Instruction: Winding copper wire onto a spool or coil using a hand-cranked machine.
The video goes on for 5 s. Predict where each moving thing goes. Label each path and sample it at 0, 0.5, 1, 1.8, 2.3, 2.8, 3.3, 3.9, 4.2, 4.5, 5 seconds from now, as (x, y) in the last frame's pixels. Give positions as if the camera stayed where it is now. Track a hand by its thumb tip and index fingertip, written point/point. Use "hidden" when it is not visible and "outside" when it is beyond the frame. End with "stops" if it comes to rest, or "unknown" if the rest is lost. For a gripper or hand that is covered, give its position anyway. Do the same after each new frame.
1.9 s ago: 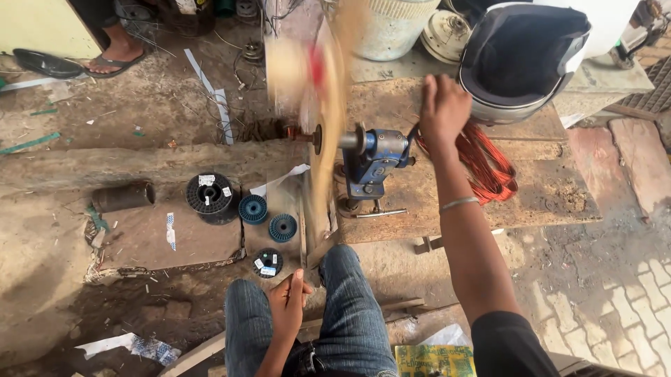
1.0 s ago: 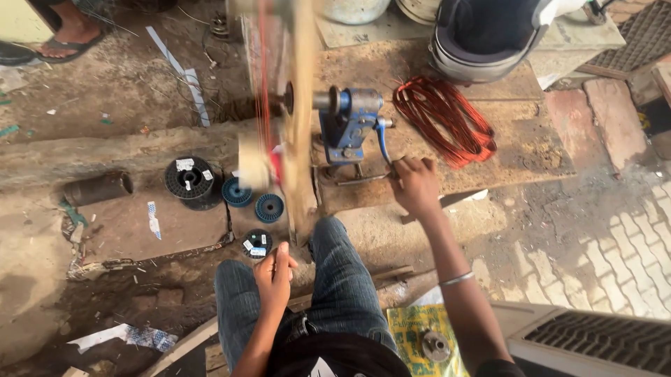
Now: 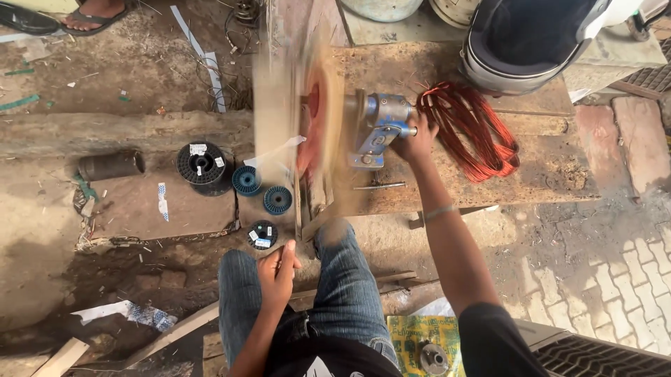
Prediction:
blue crank with black handle: (404, 141) (439, 163) (424, 85) (449, 151) (420, 91) (408, 172) (447, 90) (400, 152) (427, 173) (450, 101) (409, 129)
wooden winding frame with pegs: (320, 110) (324, 100) (325, 104) (323, 96) (322, 98) (322, 94) (326, 93) (325, 98) (322, 95) (328, 94) (326, 100)
copper wire coil: (306, 120) (315, 97) (295, 98) (301, 100) (298, 77) (297, 61) (296, 76) (305, 116) (299, 104) (300, 97) (298, 110)
right hand: (394, 137)/(404, 116) (430, 157)/(441, 158) (433, 91)/(431, 58) (440, 139)/(452, 142) (435, 87)/(433, 61) (397, 178)/(407, 172) (444, 80)/(452, 78) (397, 167)/(397, 142) (417, 177)/(432, 175) (447, 76)/(459, 83) (390, 140)/(399, 108)

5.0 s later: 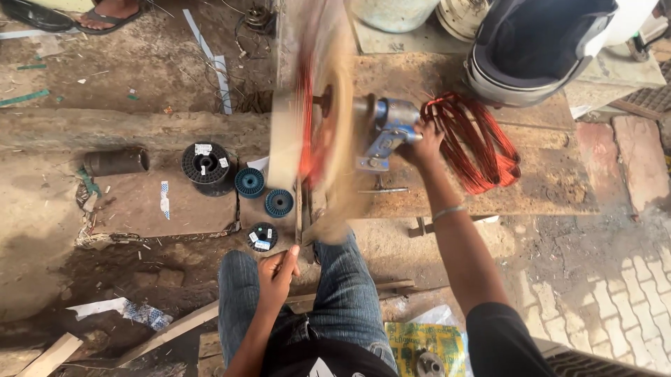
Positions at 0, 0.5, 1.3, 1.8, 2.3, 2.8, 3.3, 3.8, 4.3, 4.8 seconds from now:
blue crank with black handle: (413, 138) (445, 170) (409, 150) (446, 150) (423, 113) (416, 186) (444, 98) (405, 150) (447, 157) (420, 102)
copper wire coil: (306, 115) (316, 80) (308, 109) (308, 86) (310, 110) (311, 99) (313, 106) (303, 113) (312, 113) (299, 103)
right hand: (394, 148)/(404, 118) (440, 163)/(449, 165) (388, 163)/(401, 154) (451, 137)/(451, 143) (414, 102)/(427, 70) (406, 190)/(418, 187) (448, 78)/(459, 72) (393, 147)/(400, 143) (453, 140)/(452, 140) (419, 102)/(418, 85)

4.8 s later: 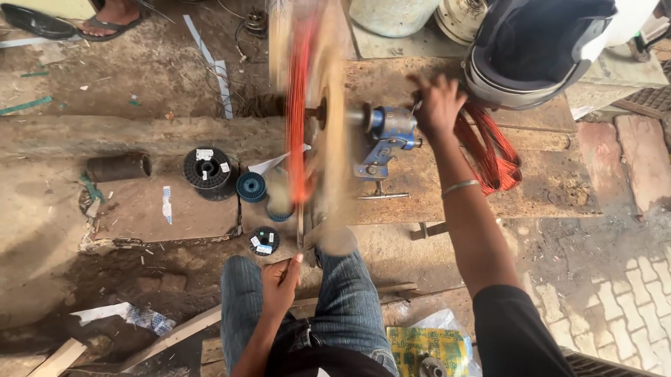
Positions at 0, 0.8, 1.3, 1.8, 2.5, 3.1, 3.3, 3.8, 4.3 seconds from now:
blue crank with black handle: (419, 107) (453, 156) (419, 119) (404, 167) (416, 175) stops
wooden winding frame with pegs: (330, 113) (337, 108) (329, 110) (335, 118) (349, 129) (320, 147) (315, 149) (319, 141) (329, 138)
copper wire coil: (298, 110) (307, 96) (314, 107) (303, 117) (321, 138) (303, 123) (300, 123) (295, 124) (303, 129)
left hand: (298, 258)/(295, 284) (295, 259)/(299, 287) (292, 235)/(292, 263) (303, 215)/(297, 245) (336, 147)/(336, 134) (290, 87)/(305, 88) (287, 83)/(297, 81) (262, 93)/(289, 92) (278, 92)/(294, 90)
right hand: (418, 107)/(418, 90) (444, 135)/(453, 130) (422, 111)/(420, 74) (389, 168)/(404, 155) (377, 115)/(420, 141) (315, 94)/(327, 87) (330, 107)/(323, 104) (312, 97)/(313, 97) (304, 98)/(309, 98)

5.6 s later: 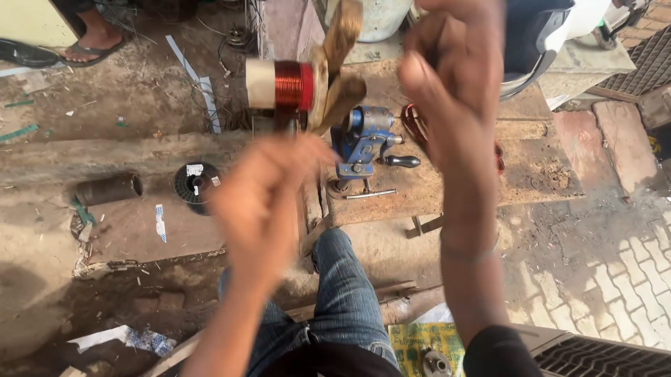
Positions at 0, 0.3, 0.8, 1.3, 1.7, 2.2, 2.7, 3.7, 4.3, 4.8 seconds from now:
wooden winding frame with pegs: (327, 96) (328, 87) (314, 104) stops
copper wire coil: (287, 92) (284, 85) (288, 93) (271, 105) (249, 120) (298, 232) (304, 234) (302, 259) (295, 269) (317, 252)
left hand: (330, 172)/(337, 154) (271, 82)/(277, 94) (268, 111)/(273, 119) (287, 5)/(278, 45) (239, 20)/(240, 42) (291, 195)/(293, 204) (308, 238)/(310, 225) (290, 219)/(301, 209) (301, 226)/(299, 230) (304, 231)/(298, 238)
right hand: (406, 53)/(411, 27) (361, 58)/(357, 60) (370, 147)/(366, 123) (279, 157)/(266, 155) (255, 166)/(248, 160) (308, 215)/(302, 224) (319, 245)/(325, 229) (329, 207)/(306, 205) (321, 228)/(322, 219) (334, 220)/(336, 257)

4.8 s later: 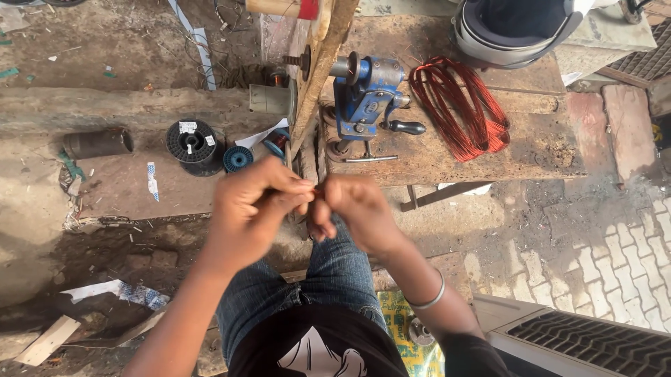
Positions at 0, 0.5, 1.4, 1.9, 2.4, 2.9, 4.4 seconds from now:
blue crank with black handle: (406, 127) (406, 127) (397, 136) (415, 130) (429, 68) (407, 107) (397, 140)
wooden winding frame with pegs: (318, 54) (318, 54) (326, 89) (321, 70) (318, 71) (318, 79) (318, 73)
copper wire coil: (318, 209) (338, 177) hidden hidden hidden hidden hidden
copper wire coil: hidden hidden hidden hidden (292, 44) (287, 61) (287, 63)
left hand: (305, 187)/(299, 194) (217, 118)/(247, 88) (286, 222)/(299, 238) (290, 226)/(298, 245) (287, 231)/(292, 255) (287, 231)/(292, 254) (288, 233)/(290, 260)
right hand: (338, 177)/(337, 216) (443, 200)/(438, 190) (387, 122)/(388, 136) (404, 127)/(420, 155) outside/(454, 22) (399, 101)/(403, 105) (399, 134)/(395, 147)

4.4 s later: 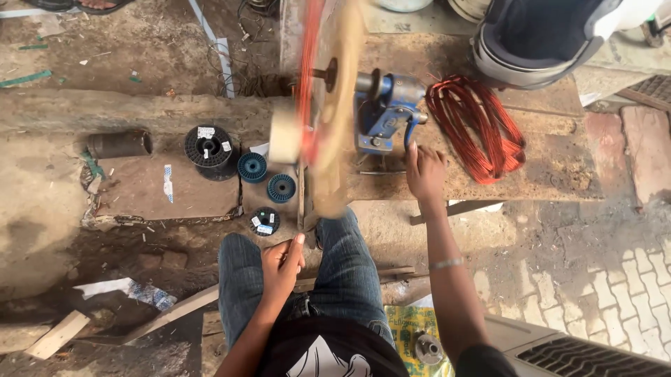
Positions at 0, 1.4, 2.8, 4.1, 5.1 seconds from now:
blue crank with black handle: (411, 152) (433, 159) (454, 110) (451, 83) (454, 130)
right hand: (414, 146)/(409, 159) (421, 165)/(436, 163) (452, 92)/(461, 93) (453, 68)/(458, 64) (445, 115)/(458, 116)

